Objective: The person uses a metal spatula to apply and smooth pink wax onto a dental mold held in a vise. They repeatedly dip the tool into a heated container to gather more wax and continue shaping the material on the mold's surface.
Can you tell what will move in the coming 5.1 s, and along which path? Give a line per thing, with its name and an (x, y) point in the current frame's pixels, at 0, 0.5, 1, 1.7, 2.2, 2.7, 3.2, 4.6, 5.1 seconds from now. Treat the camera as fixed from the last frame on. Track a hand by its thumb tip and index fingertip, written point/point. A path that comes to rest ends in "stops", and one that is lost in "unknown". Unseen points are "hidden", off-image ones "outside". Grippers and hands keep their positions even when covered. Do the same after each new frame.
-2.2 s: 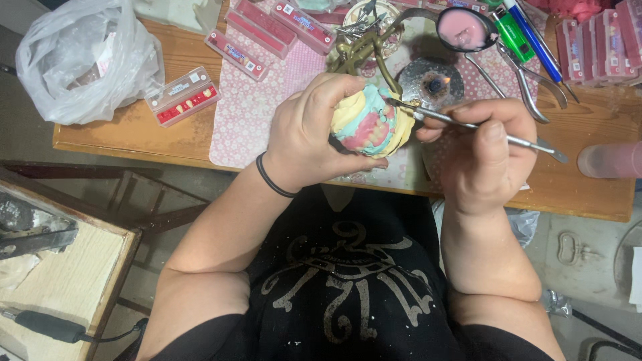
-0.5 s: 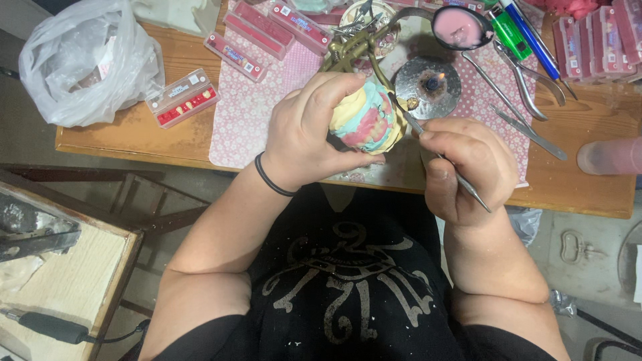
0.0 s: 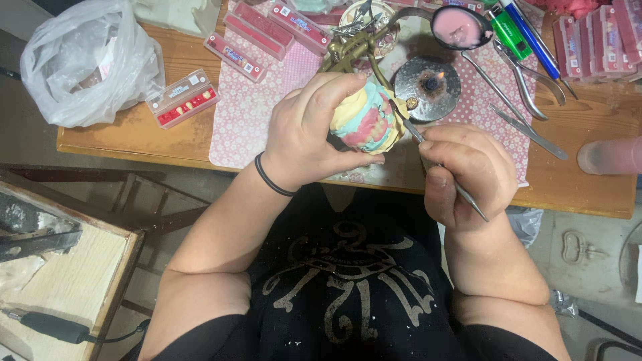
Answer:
metal wax spatula: (438, 161) (535, 73) (524, 67) (523, 66) (518, 67) (513, 84) (482, 121) (446, 152) (448, 164)
right hand: (439, 171)/(428, 152) (554, 75)/(532, 67) (549, 63)/(526, 57) (553, 62)/(523, 57) (549, 65)/(515, 60) (541, 73)/(509, 76) (504, 119)/(480, 112) (451, 162)/(438, 140) (451, 175)/(440, 153)

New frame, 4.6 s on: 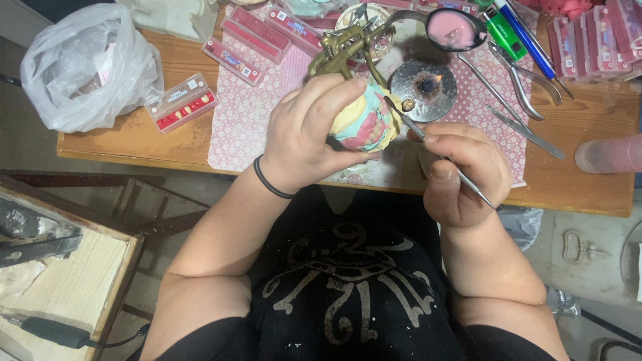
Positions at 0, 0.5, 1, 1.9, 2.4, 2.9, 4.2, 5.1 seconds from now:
metal wax spatula: (441, 154) (443, 166) (441, 163) (478, 123) (471, 133) (474, 134) (463, 127) (466, 127)
lower denture mold on brass articulator: (385, 126) (386, 126) (386, 125) (387, 128) (389, 129) (389, 130) (382, 144) (384, 143)
left hand: (383, 153)/(356, 85) (385, 154)/(357, 83) (385, 153)/(355, 84) (381, 155)/(361, 87) (383, 157)/(365, 88) (381, 158)/(365, 90) (365, 160)/(359, 95) (366, 158)/(361, 95)
right hand: (446, 164)/(433, 143) (446, 177)/(435, 156) (456, 172)/(436, 157) (471, 119)/(463, 119) (460, 127)/(457, 131) (462, 129)/(460, 133) (488, 114)/(466, 119) (485, 121)/(464, 117)

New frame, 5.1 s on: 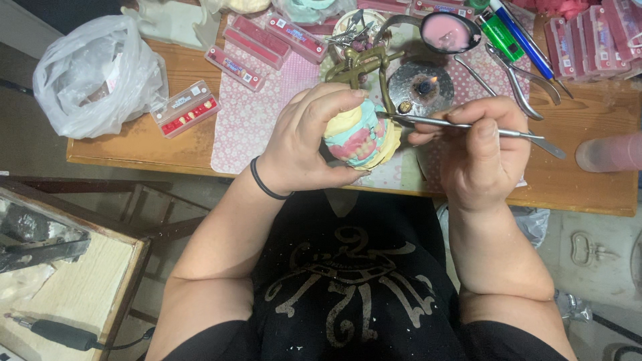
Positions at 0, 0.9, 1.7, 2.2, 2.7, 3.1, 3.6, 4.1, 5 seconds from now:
metal wax spatula: (461, 126) (537, 73) (435, 112) (431, 137) (398, 138) (391, 116) (386, 127) (413, 131) (359, 70)
upper denture mold on brass hinge arm: (348, 129) (344, 120) (351, 130) (352, 130) (298, 110) (297, 110) (342, 160) (278, 82) (226, 111)
lower denture mold on brass articulator: (381, 144) (374, 136) (382, 143) (383, 149) (351, 160) (343, 187) (365, 206) (366, 195) (324, 153)
left hand: (365, 159)/(357, 98) (368, 155)/(351, 89) (376, 176)/(357, 101) (343, 174)/(345, 99) (335, 122)/(321, 85) (333, 138)/(326, 106) (360, 190)/(359, 130) (309, 115)/(283, 71) (233, 136)/(185, 93)
right hand: (479, 121)/(459, 117) (554, 68)/(536, 62) (364, 180)/(406, 142) (363, 181)/(413, 145) (355, 196)/(395, 156) (372, 137)/(387, 132) (406, 144)/(400, 132) (413, 140)/(422, 133) (358, 97)/(347, 89)

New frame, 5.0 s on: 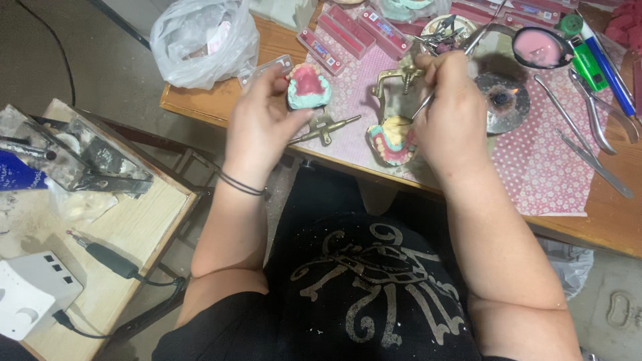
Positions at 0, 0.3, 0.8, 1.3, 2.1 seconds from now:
metal wax spatula: (453, 66) (485, 99) (514, 128) (534, 149) (540, 150)
clear case of teeth on red strip: (269, 72) (273, 77) (261, 53) (281, 55) (464, 163)
left hand: (310, 111)/(278, 65) (269, 96)/(262, 51) (263, 69)/(245, 30) (297, 76)/(275, 23) (459, 180)/(474, 147)
right hand: (438, 94)/(433, 84) (463, 137)/(448, 96) (565, 169)/(572, 155) (535, 158)/(538, 145) (478, 176)/(495, 155)

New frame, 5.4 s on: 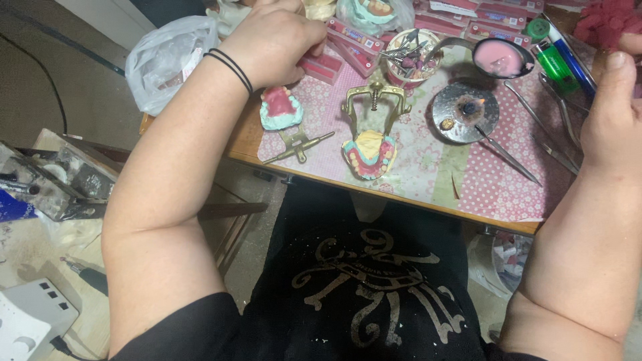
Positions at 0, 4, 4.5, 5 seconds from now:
upper denture mold on brass hinge arm: (281, 109) (281, 109) (281, 109) (268, 90)

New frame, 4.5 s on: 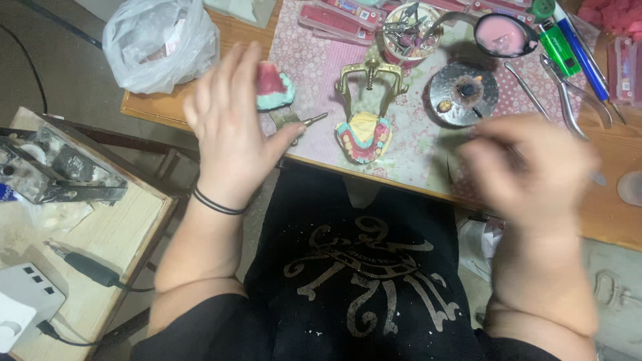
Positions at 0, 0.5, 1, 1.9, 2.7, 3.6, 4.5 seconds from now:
metal wax spatula: (505, 139) (505, 139) (505, 139) (534, 152) (552, 109) (544, 111) (587, 74)
upper denture mold on brass hinge arm: (272, 87) (257, 65) stops
lower denture mold on brass articulator: (364, 138) (364, 136) (364, 138) (379, 92) (387, 86) stops
left hand: (309, 122)/(253, 47) (290, 101)/(236, 44) (363, 200)/(313, 81) (408, 143)/(375, 30) (414, 130)/(379, 30) (406, 122)/(381, 28) (409, 119)/(380, 32)
right hand: (471, 135)/(479, 128) (352, 167)/(386, 110) (357, 162)/(392, 119) (527, 147)/(517, 146) (552, 102)/(528, 96) (559, 106)/(526, 101) (593, 73)/(578, 66)

